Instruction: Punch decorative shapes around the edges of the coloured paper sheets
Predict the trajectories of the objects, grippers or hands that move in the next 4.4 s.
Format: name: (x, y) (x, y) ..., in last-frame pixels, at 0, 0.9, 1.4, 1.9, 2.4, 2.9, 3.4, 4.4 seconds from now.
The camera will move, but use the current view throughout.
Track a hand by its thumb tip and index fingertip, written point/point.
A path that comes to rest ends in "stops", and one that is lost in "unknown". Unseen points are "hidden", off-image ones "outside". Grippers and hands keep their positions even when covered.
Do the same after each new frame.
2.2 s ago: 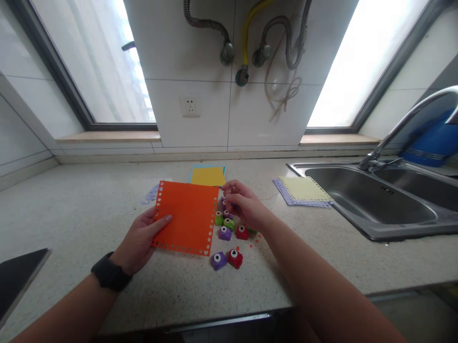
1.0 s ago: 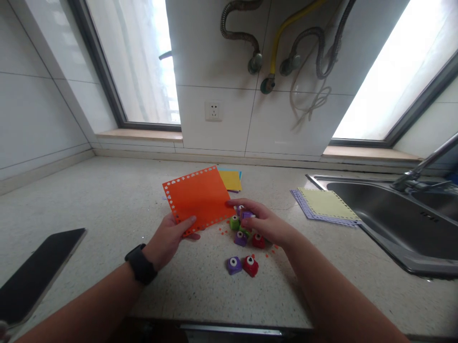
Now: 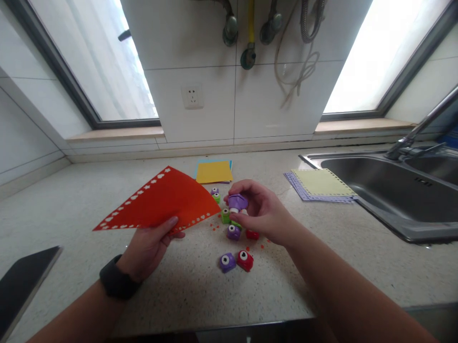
orange paper sheet: (165, 202) (171, 204) (174, 205) (171, 198) (177, 201) (188, 230) (198, 252) (195, 232)
purple craft punch: (238, 203) (230, 208) (228, 210) (223, 209) (225, 208) (244, 219) (244, 228) (235, 203)
right hand: (231, 218)/(233, 194) (227, 221)/(226, 201) (222, 218)/(222, 206) (219, 215)/(222, 207) (222, 210)/(220, 201) (240, 215)/(237, 219) (239, 230)/(234, 228) (229, 212)/(226, 198)

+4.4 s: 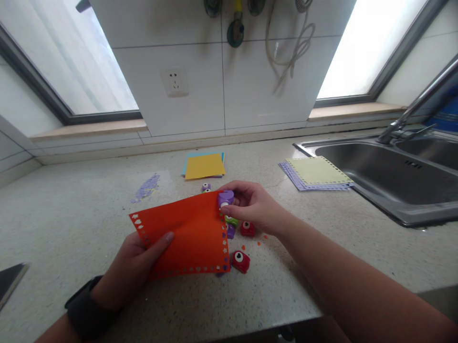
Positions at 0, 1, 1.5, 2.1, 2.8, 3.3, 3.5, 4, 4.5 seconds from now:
right hand: (220, 212)/(217, 194) (218, 198)/(218, 203) stops

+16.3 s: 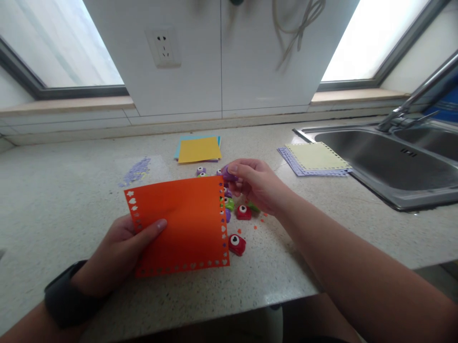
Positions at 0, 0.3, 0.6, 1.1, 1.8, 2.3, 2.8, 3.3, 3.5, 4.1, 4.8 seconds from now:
orange paper sheet: (179, 226) (180, 224) (184, 236) (184, 272) (181, 280) (182, 327) (200, 308) (209, 252) (206, 247) (208, 241) (197, 252)
purple craft punch: (229, 173) (239, 164) (238, 177) (233, 185) (235, 189) stops
left hand: (168, 219)/(176, 211) (170, 217)/(177, 211) (171, 220)/(179, 215) (175, 237)/(182, 224) (171, 261)/(188, 235) (174, 305)/(195, 266) unknown
right hand: (225, 166)/(227, 176) (233, 159)/(234, 166) (229, 175)/(234, 181) (227, 189)/(231, 191) (226, 202)/(228, 210) (231, 274)/(237, 295) (263, 300)/(259, 293) (256, 282)/(246, 268) (248, 274)/(241, 262) (248, 259)/(239, 250) (243, 273)/(233, 263)

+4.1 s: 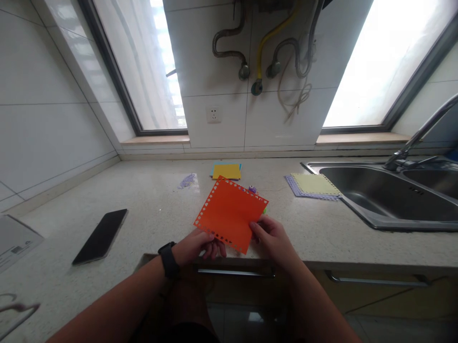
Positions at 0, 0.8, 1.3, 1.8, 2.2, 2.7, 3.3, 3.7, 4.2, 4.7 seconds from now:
orange paper sheet: (231, 213) (225, 218) (214, 209) (213, 207) (212, 208) (213, 208) (213, 206) stops
green craft punch: (265, 211) (265, 211) (265, 211) (266, 201) (251, 225) (246, 230) (242, 233) (238, 236) stops
left hand: (218, 235)/(222, 254) (226, 238)/(225, 258) (220, 226)/(219, 250) (221, 225)/(220, 247) (224, 229)/(221, 248) (223, 228)/(221, 248) (224, 229)/(221, 247) (223, 228)/(223, 246) stops
right hand: (250, 223)/(246, 224) (247, 227)/(242, 226) (274, 207)/(272, 206) (264, 203)/(267, 202) (255, 224)/(255, 220) (245, 232)/(243, 226) (240, 236)/(238, 230) (235, 236)/(233, 237) stops

